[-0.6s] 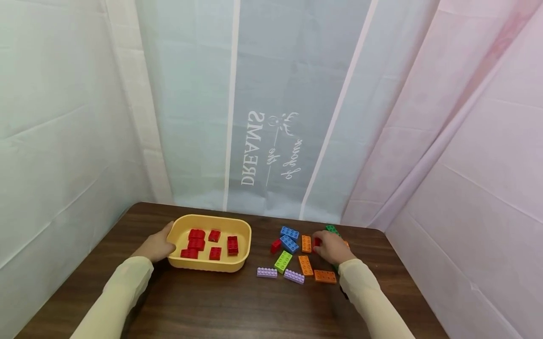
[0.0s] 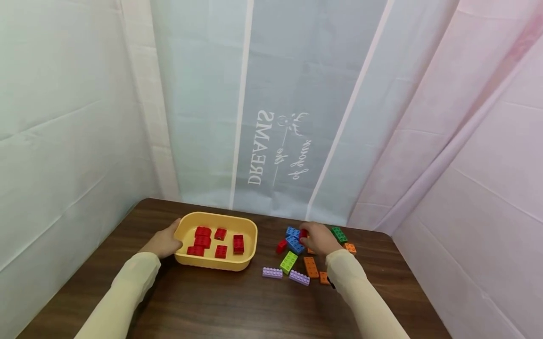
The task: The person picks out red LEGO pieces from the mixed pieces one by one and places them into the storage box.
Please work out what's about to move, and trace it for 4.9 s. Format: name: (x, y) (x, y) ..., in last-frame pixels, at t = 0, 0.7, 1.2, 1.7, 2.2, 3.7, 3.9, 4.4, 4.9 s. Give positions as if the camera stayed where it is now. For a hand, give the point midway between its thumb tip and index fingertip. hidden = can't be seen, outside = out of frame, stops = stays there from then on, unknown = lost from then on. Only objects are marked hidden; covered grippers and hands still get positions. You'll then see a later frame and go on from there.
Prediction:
thin red LEGO brick: (303, 234) (272, 225) (248, 230) (242, 238) (243, 237) (244, 242) stops
right hand: (304, 238) (272, 227) (248, 234) (243, 243) (243, 242) (278, 236) (283, 243) (281, 246) (279, 240)

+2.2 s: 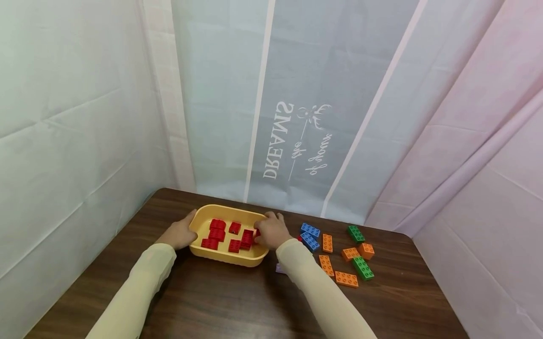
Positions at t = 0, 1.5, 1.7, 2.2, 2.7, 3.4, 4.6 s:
thin red LEGO brick: (300, 238) (300, 238) (300, 238) (295, 243) (293, 239) (273, 236) (254, 250)
right hand: (257, 238) (294, 234) (299, 241) (296, 244) (295, 238) (276, 236) (255, 256)

